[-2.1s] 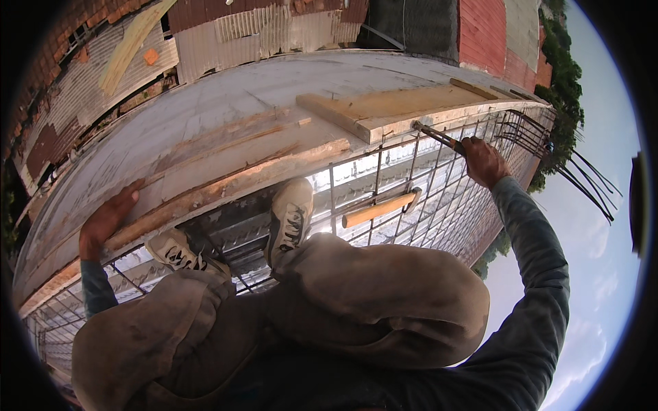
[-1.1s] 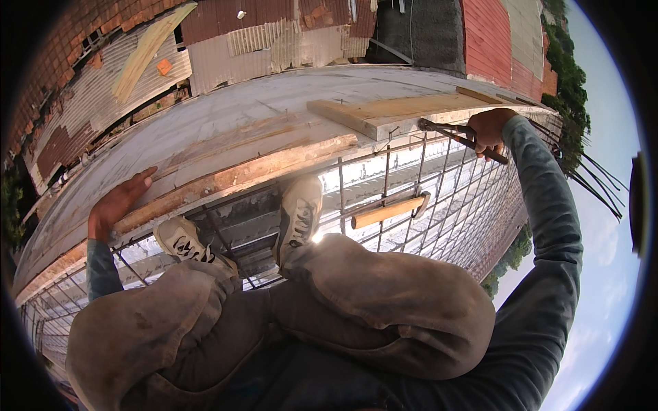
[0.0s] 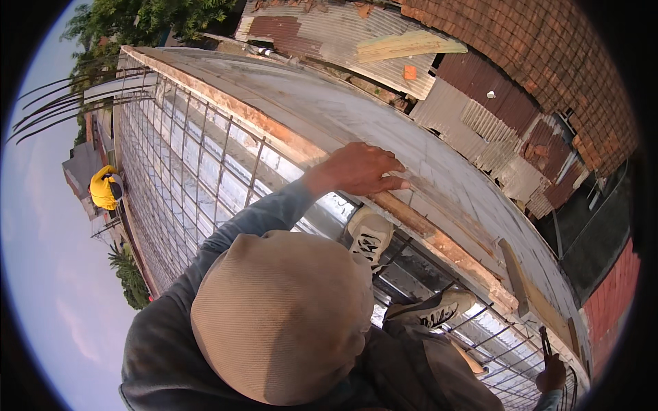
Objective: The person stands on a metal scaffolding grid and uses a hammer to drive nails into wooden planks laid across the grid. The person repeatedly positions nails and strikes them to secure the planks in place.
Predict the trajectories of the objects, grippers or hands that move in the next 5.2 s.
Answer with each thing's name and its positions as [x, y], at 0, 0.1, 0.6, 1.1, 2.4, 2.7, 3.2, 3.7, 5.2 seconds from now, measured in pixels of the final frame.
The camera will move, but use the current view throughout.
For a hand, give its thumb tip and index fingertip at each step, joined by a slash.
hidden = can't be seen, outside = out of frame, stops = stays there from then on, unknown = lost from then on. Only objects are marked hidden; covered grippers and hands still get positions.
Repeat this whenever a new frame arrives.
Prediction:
metal pincers: [546, 347] [545, 351] [541, 345] [536, 346] [538, 360] [538, 356] [540, 353] [542, 354] [546, 350]
left hand: [403, 187]/[397, 170] [400, 157]/[391, 146] [298, 86]/[292, 92] [292, 86]/[289, 88] [285, 83]/[283, 82] stops
right hand: [546, 366]/[553, 362] [541, 375]/[552, 365] [539, 365]/[542, 367] [530, 356]/[533, 361] [529, 376]/[532, 376] [526, 382]/[545, 359] [536, 376]/[549, 358] [541, 372]/[555, 353] [551, 370]/[557, 352]

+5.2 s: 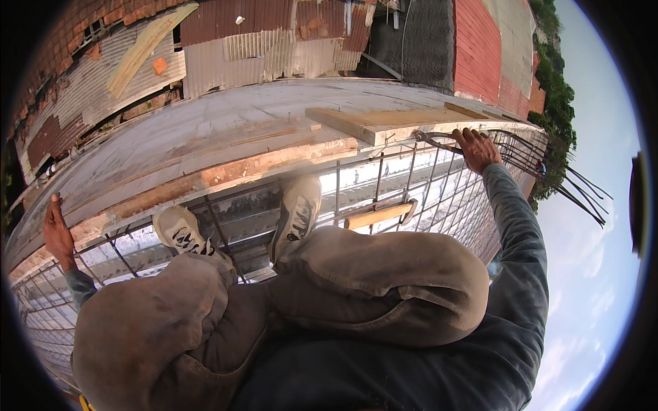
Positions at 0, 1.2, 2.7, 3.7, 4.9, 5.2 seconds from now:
metal pincers: [445, 142] [446, 141] [439, 138] [444, 148] [407, 179] [367, 185]
right hand: [471, 148]/[458, 133] [464, 155]/[468, 132] [459, 145]/[459, 140] [455, 166]/[454, 163] [396, 196]/[392, 189] [347, 216]/[346, 203]

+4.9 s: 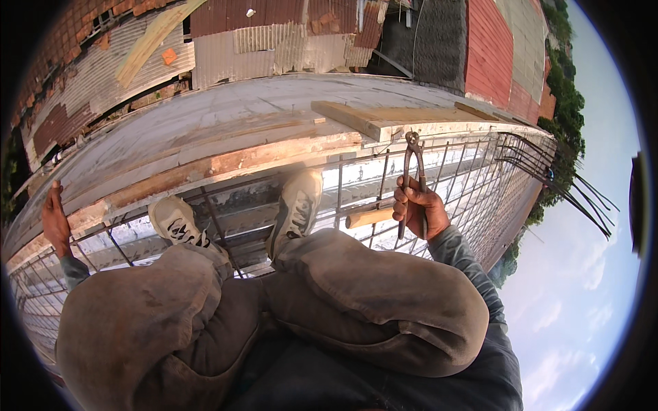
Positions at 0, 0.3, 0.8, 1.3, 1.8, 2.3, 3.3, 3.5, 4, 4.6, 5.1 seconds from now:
metal pincers: [413, 177] [373, 183] [319, 162] [305, 160] [291, 150] [306, 145] hidden hidden [387, 241] stops
wooden-handled hammer: [378, 216] [378, 216] [378, 216] [378, 216] [378, 216] [378, 216] [381, 215] [383, 219] [403, 255] [436, 310] [456, 348]
small metal nail: hidden hidden [305, 112] [289, 112] [274, 112] [283, 109] hidden hidden hidden hidden hidden
left hand: [56, 187]/[55, 187] [55, 178]/[52, 179] [301, 151]/[291, 127] [282, 133]/[271, 109] [274, 125]/[270, 108] [282, 122]/[282, 102] [267, 124]/[269, 120] [241, 119]/[244, 118] unknown
right hand: [402, 195]/[397, 187] [349, 214]/[349, 200] [311, 197]/[308, 177] [302, 187]/[302, 162] [300, 188]/[302, 155] [320, 183]/[325, 140] [384, 207]/[379, 211] [393, 207]/[388, 212] [389, 249]/[394, 247] outside/[377, 407] [434, 369]/[435, 364]

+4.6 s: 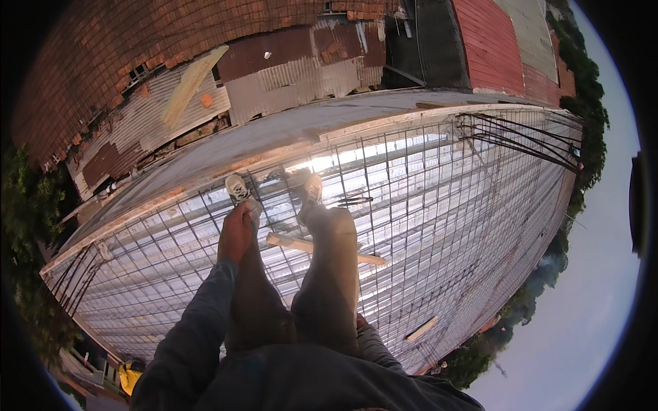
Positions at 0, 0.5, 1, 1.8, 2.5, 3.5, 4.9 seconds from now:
wooden-handled hammer: [384, 241] [405, 272] [448, 246] [452, 221] [469, 249] [441, 125] [382, 110]
left hand: [248, 213]/[247, 204] [276, 196]/[278, 190] [358, 189]/[356, 184] [339, 217]/[337, 215] [367, 241]/[366, 240] [352, 127]/[351, 127] [355, 123]/[355, 125]
right hand: [337, 309]/[341, 306] [389, 287]/[392, 286] [442, 253]/[443, 254] [449, 229]/[449, 228] [464, 253]/[466, 254] [444, 136]/[440, 122] [390, 113]/[383, 110]

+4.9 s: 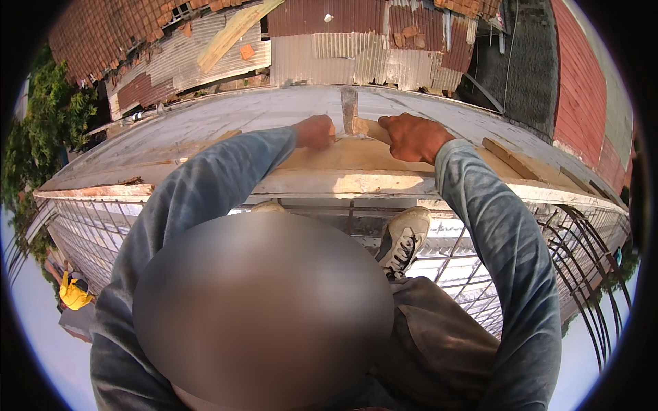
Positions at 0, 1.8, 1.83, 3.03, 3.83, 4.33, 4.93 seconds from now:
wooden-handled hammer: [380, 132] [373, 134] [372, 127] [380, 143] [379, 135] [384, 118] [376, 137]
right hand: [401, 146]/[392, 132] [386, 144]/[379, 133] [387, 137]/[380, 126] [392, 148]/[385, 142] [392, 141]/[383, 127] [394, 131]/[385, 110] [387, 144]/[381, 131]

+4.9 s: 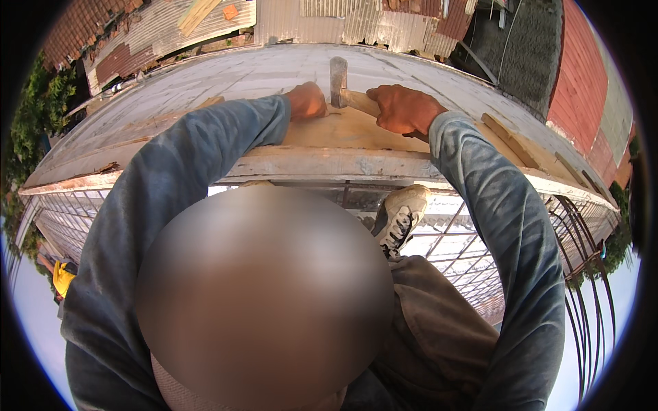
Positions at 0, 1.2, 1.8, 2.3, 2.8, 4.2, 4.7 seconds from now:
wooden-handled hammer: [371, 106] [372, 84] [374, 111] [374, 87] [376, 89] [460, 91] [519, 183]
left hand: [328, 114]/[321, 111] [324, 114]/[319, 112] [328, 114]/[323, 113] [324, 114]/[319, 114] [325, 114]/[318, 113] [331, 114]/[337, 111] [328, 112]/[336, 109]
right hand: [384, 114]/[377, 99] [383, 97]/[377, 81] [387, 123]/[375, 104] [388, 98]/[378, 85] [388, 106]/[372, 83] [464, 106]/[454, 73] [521, 208]/[523, 160]

